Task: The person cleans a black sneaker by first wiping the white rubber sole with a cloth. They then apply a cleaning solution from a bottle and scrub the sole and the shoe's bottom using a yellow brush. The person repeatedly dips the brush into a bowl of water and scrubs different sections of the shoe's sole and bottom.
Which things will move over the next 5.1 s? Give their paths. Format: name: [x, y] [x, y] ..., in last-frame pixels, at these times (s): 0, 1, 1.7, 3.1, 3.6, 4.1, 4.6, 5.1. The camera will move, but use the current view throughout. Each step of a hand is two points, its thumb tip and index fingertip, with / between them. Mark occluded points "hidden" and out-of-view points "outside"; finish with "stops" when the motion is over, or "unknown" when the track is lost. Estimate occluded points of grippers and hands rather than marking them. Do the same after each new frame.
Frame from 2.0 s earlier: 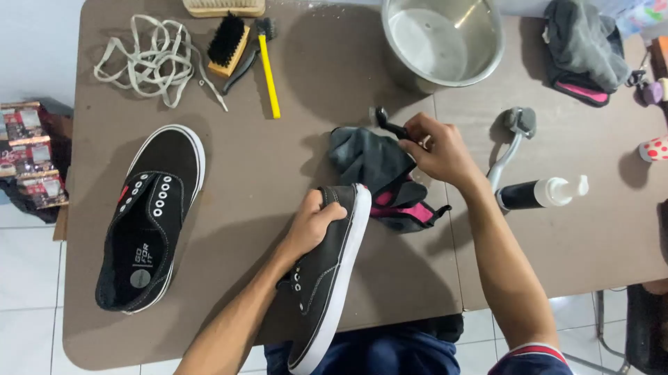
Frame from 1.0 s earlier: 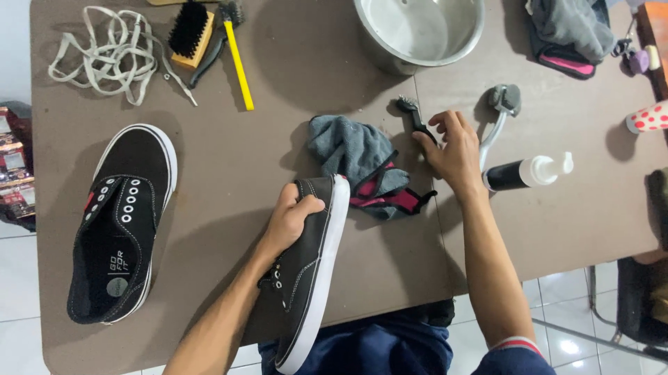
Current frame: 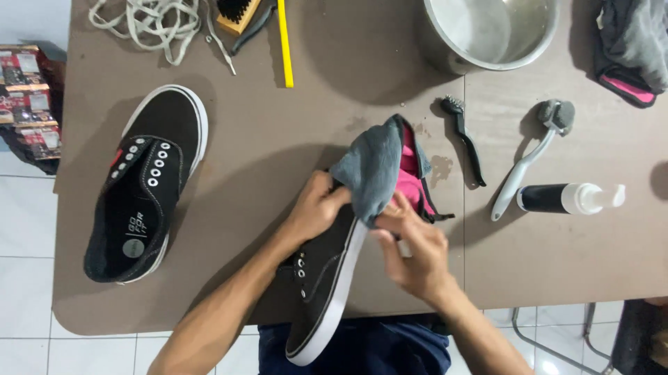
black sneaker with white sole: [324, 276] [331, 246] [324, 239] [367, 232] [410, 236] [409, 225] [407, 201] [407, 263]
gray and pink cloth: [384, 170] [428, 175] [386, 193] [421, 186] [416, 205] [421, 185] [415, 180] [415, 180]
left hand: [351, 190]/[338, 205] [345, 202]/[331, 207] [349, 159]/[331, 193] [373, 231]/[394, 194] [448, 257]/[413, 262] [438, 255]/[427, 243] [454, 277]/[448, 243] [430, 258]/[399, 283]
right hand: [383, 227]/[378, 229] [450, 183]/[490, 177] [359, 269]/[343, 270] [451, 233]/[515, 185] [453, 279]/[439, 290] [469, 204]/[490, 171] [419, 238]/[444, 206] [427, 294]/[448, 258]

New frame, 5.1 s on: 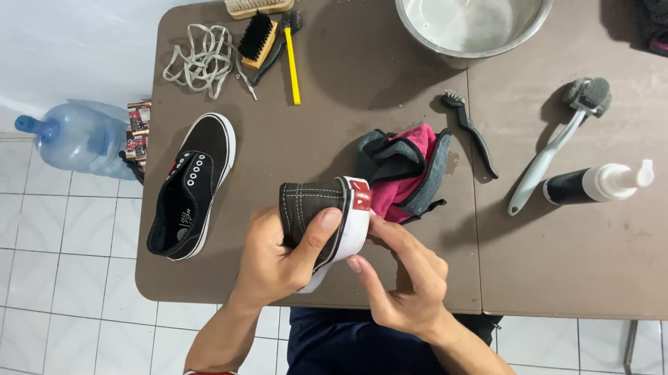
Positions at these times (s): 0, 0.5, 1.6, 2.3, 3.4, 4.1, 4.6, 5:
black sneaker with white sole: [326, 224] [322, 251] [321, 195] [315, 162] [321, 246] [348, 267] [338, 253] [333, 250]
left hand: [332, 215]/[318, 240] [325, 230]/[325, 251] [311, 241]/[310, 247] [313, 210]/[321, 201] [329, 245]/[333, 242] [372, 210]/[371, 219] [350, 220]/[360, 227] [347, 225]/[349, 232]
right hand: [354, 255]/[372, 223] [350, 277]/[366, 247] [332, 266]/[331, 260] [320, 241]/[334, 221] [453, 203]/[459, 195] [504, 173]/[502, 166] [497, 140]/[495, 129] [580, 159]/[662, 168]

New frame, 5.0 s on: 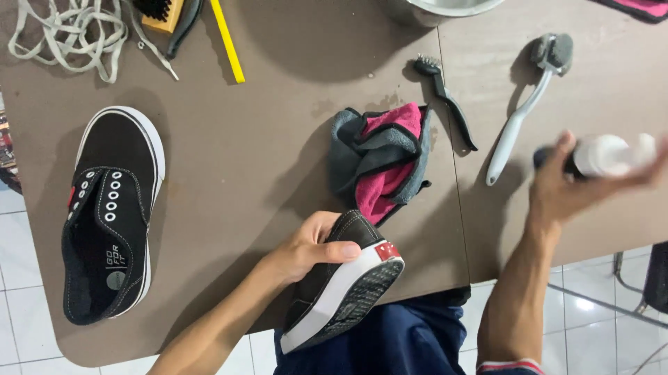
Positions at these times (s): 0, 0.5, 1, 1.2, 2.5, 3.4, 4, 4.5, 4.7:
black sneaker with white sole: [342, 283] [339, 285] [336, 287] [335, 286] [336, 288] [327, 269] [329, 271] [331, 276] [331, 277]
black bottle with white pump: [587, 159] [428, 286] [426, 281] [423, 280] [578, 169] [547, 190] stops
yellow-handled brush: [227, 36] [227, 36] [227, 36] [227, 36] [227, 36] [227, 36] [234, 15] outside outside
left hand: [356, 251]/[353, 253] [360, 245]/[365, 248] [369, 249]/[352, 255] [367, 246]/[355, 254] [357, 243]/[373, 247] [330, 197]/[346, 199] [328, 199]/[341, 197] [329, 199]/[343, 200] [330, 200]/[340, 207]
right hand: [572, 133]/[663, 144] [404, 290]/[405, 262] [414, 288]/[397, 261] [412, 285]/[396, 259] [590, 139]/[663, 148] [433, 84]/[433, 77] [253, 33]/outside outside outside

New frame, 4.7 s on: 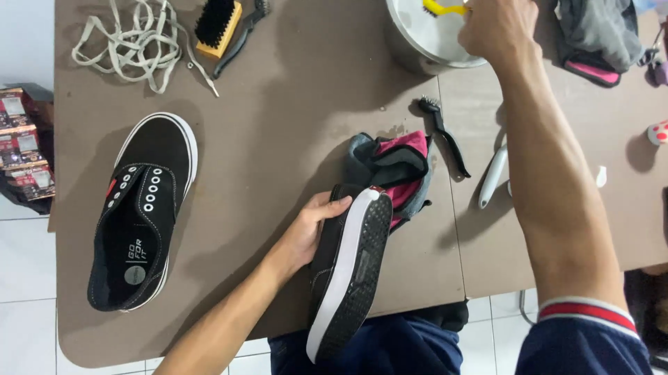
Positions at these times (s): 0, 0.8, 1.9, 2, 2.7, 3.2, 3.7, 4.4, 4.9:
black sneaker with white sole: [350, 271] [357, 271] [361, 275] [360, 280] [361, 285] stops
yellow-handled brush: [459, 9] [435, 190] [439, 185] [438, 180] [426, 191] [431, 177] [431, 179] [429, 181] [445, 174]
left hand: [351, 201]/[358, 209] [362, 225]/[375, 224] [364, 223]/[358, 239] [365, 228]/[366, 236] [368, 232]/[363, 243] [371, 234]/[364, 246] [375, 239]/[377, 243] [375, 236]/[372, 244] [375, 239]/[372, 249]
right hand: [473, 13]/[476, 5] [427, 190]/[436, 198] [427, 156]/[451, 190] [421, 158]/[445, 193] [404, 163]/[436, 193] [413, 148]/[438, 178] [410, 158]/[441, 185] [412, 166]/[437, 195] [431, 151]/[460, 181]

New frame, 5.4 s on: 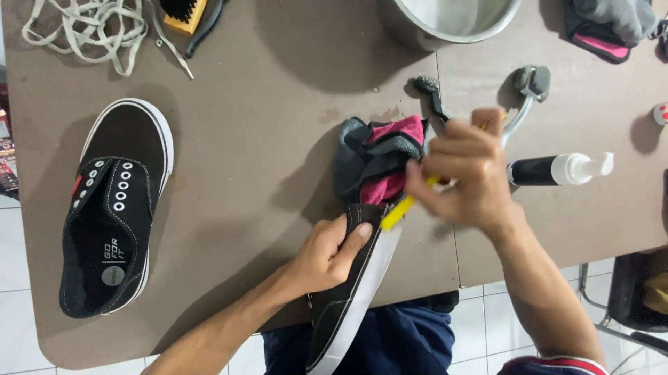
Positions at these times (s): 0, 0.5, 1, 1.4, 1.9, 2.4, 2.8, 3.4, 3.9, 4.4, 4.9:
yellow-handled brush: [430, 181] [448, 187] [450, 221] [462, 213] [432, 213] [443, 212] [442, 210] [431, 220] [426, 223] [425, 229] [424, 236]
left hand: [367, 234]/[362, 244] [370, 228]/[360, 251] [375, 224]/[354, 252] [369, 224]/[353, 253] [360, 203]/[338, 241] [362, 214]/[335, 254] [361, 215]/[341, 256] [359, 217]/[337, 257] [366, 228]/[341, 251] [369, 233]/[344, 256] [368, 229]/[349, 254]
right hand: [410, 161]/[443, 195] [430, 171]/[453, 205] [439, 193]/[456, 233] [459, 185]/[473, 230] [428, 182]/[440, 219] [427, 178]/[444, 214] [425, 184]/[444, 222] [416, 190]/[443, 223] [406, 190]/[432, 222] [409, 192]/[431, 228] [404, 194]/[436, 229]

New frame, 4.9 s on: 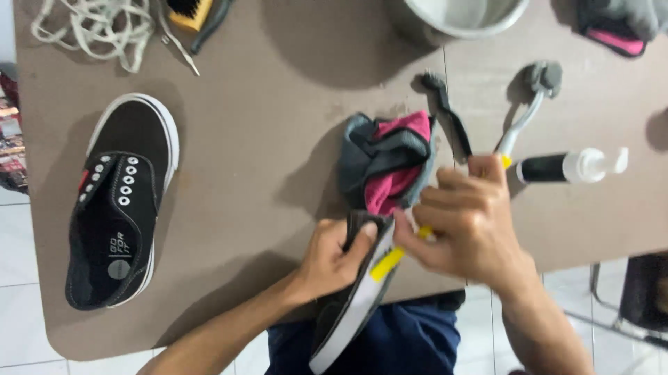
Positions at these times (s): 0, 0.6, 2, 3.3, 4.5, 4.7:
black sneaker with white sole: [352, 290] [351, 285] [336, 268] [346, 285] stops
yellow-handled brush: [426, 230] [444, 198] outside [427, 180] [440, 186] [442, 176]
left hand: [370, 225]/[350, 249] [365, 219]/[342, 244] [340, 191]/[320, 219] [359, 215]/[334, 243] [359, 211]/[334, 250] [359, 210]/[336, 250]
right hand: [406, 188]/[438, 224] [424, 172]/[452, 211] outside [403, 179]/[426, 195] [414, 177]/[442, 202] [416, 170]/[445, 195]

